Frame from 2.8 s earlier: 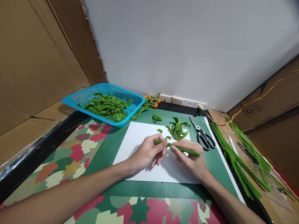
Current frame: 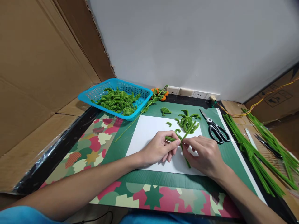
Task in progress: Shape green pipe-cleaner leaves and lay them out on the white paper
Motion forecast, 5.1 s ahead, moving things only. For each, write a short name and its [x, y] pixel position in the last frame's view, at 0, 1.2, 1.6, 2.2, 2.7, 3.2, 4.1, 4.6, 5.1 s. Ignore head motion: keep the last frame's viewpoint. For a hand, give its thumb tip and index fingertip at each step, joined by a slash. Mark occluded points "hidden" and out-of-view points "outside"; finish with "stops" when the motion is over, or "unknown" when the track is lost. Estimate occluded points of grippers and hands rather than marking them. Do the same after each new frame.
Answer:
green pipe-cleaner leaf: [179, 141] [180, 144] [181, 143] [180, 141] [179, 139] [180, 140] [182, 147] [181, 146] [184, 147]
left hand: [185, 142]/[178, 147] [185, 144]/[180, 149] [187, 144]/[180, 148] [184, 138]/[176, 142] [183, 138]/[179, 142] [185, 143]/[181, 143] [176, 153]/[184, 153] [183, 147]/[182, 152] [177, 152]/[185, 152]
right hand: [187, 143]/[184, 147] [186, 147]/[186, 153] [183, 150]/[180, 152] [186, 144]/[183, 137] [186, 143]/[181, 140] [186, 144]/[180, 140] [181, 143]/[181, 158] [190, 150]/[183, 147] [179, 148]/[187, 156]

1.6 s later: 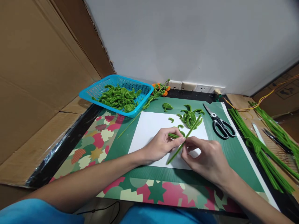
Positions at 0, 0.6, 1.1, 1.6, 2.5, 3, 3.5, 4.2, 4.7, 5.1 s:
left hand: [189, 140]/[182, 144] [186, 134]/[178, 138] [185, 134]/[181, 138] [187, 139]/[183, 139] [178, 149]/[186, 149] [185, 143]/[184, 148] [179, 148]/[187, 148] [184, 139]/[183, 139] [184, 139]/[182, 142] [184, 136]/[182, 134]
right hand: [185, 146]/[183, 148] [188, 139]/[185, 133] [188, 139]/[183, 136] [188, 140]/[182, 136] [183, 139]/[183, 154] [193, 146]/[185, 143] [181, 144]/[189, 152] [187, 137]/[184, 137] [185, 139]/[181, 137] [182, 136]/[183, 144]

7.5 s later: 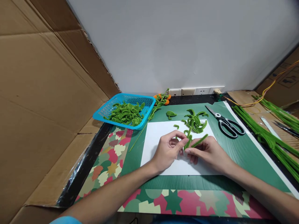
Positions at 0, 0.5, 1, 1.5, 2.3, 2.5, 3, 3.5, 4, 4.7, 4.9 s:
green pipe-cleaner leaf: [189, 143] [196, 143] [192, 140] [192, 137] [199, 141] [200, 143] [202, 144] [202, 142] [194, 133] [189, 138] [189, 137]
left hand: [191, 141]/[187, 141] [194, 146]/[194, 146] [193, 144]/[188, 135] [194, 144]/[190, 143] [193, 144]/[188, 149] [193, 145]/[191, 148] [192, 144]/[189, 147] [191, 143]/[189, 146] [192, 143]/[189, 141] [191, 141]/[188, 143] [190, 139]/[186, 142]
right hand: [183, 150]/[186, 157] [186, 151]/[191, 156] [187, 142]/[194, 150] [193, 135]/[193, 137] [191, 152]/[188, 143] [191, 153]/[189, 144] [192, 148]/[191, 144] [191, 148]/[189, 141] [191, 139]/[196, 146] [188, 140]/[193, 144] [189, 139]/[193, 142]

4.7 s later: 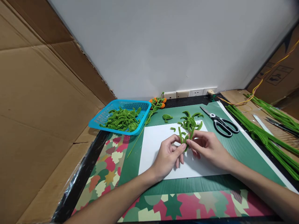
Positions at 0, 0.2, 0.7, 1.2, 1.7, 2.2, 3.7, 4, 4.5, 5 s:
left hand: [187, 144]/[185, 146] [186, 142]/[183, 145] [189, 145]/[186, 143] [187, 142]/[185, 146] [183, 139]/[181, 145] [185, 142]/[183, 146] [188, 143]/[182, 146] [187, 142]/[180, 145] [191, 146]/[184, 150] [188, 142]/[184, 149]
right hand: [184, 143]/[190, 146] [185, 142]/[189, 145] [188, 138]/[188, 133] [187, 137]/[188, 135] [186, 142]/[183, 143] [186, 141]/[186, 138] [186, 145]/[189, 147] [186, 144]/[187, 146] [187, 144]/[189, 144] [189, 138]/[189, 139]

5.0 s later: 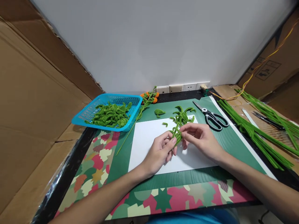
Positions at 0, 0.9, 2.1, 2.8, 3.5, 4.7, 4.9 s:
green pipe-cleaner leaf: [177, 136] [176, 137] [171, 137] [170, 137] [173, 139] stops
left hand: [178, 138]/[175, 146] [180, 140]/[176, 141] [176, 137]/[174, 140] [176, 137]/[173, 140] [175, 140]/[172, 145] [180, 143]/[173, 146] [181, 144]/[175, 146]
right hand: [179, 135]/[179, 135] [183, 133]/[177, 130] [182, 139]/[177, 138] [180, 143]/[177, 144] [182, 139]/[177, 141] [185, 145]/[176, 146] [185, 146]/[176, 147]

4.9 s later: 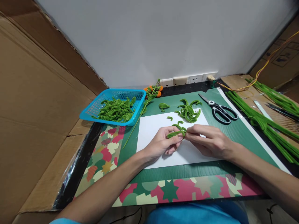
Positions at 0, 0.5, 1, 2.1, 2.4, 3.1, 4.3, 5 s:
left hand: [186, 137]/[180, 139] [185, 133]/[182, 137] [186, 134]/[183, 136] [181, 128]/[179, 131] [181, 129]/[178, 134] [186, 134]/[183, 139] [187, 140]/[181, 141] [183, 136]/[182, 139]
right hand: [191, 139]/[182, 140] [187, 137]/[184, 136] [186, 132]/[185, 134] [184, 136]/[183, 142] [186, 135]/[186, 140] [188, 130]/[181, 132] [189, 134]/[185, 140] [183, 134]/[181, 132]

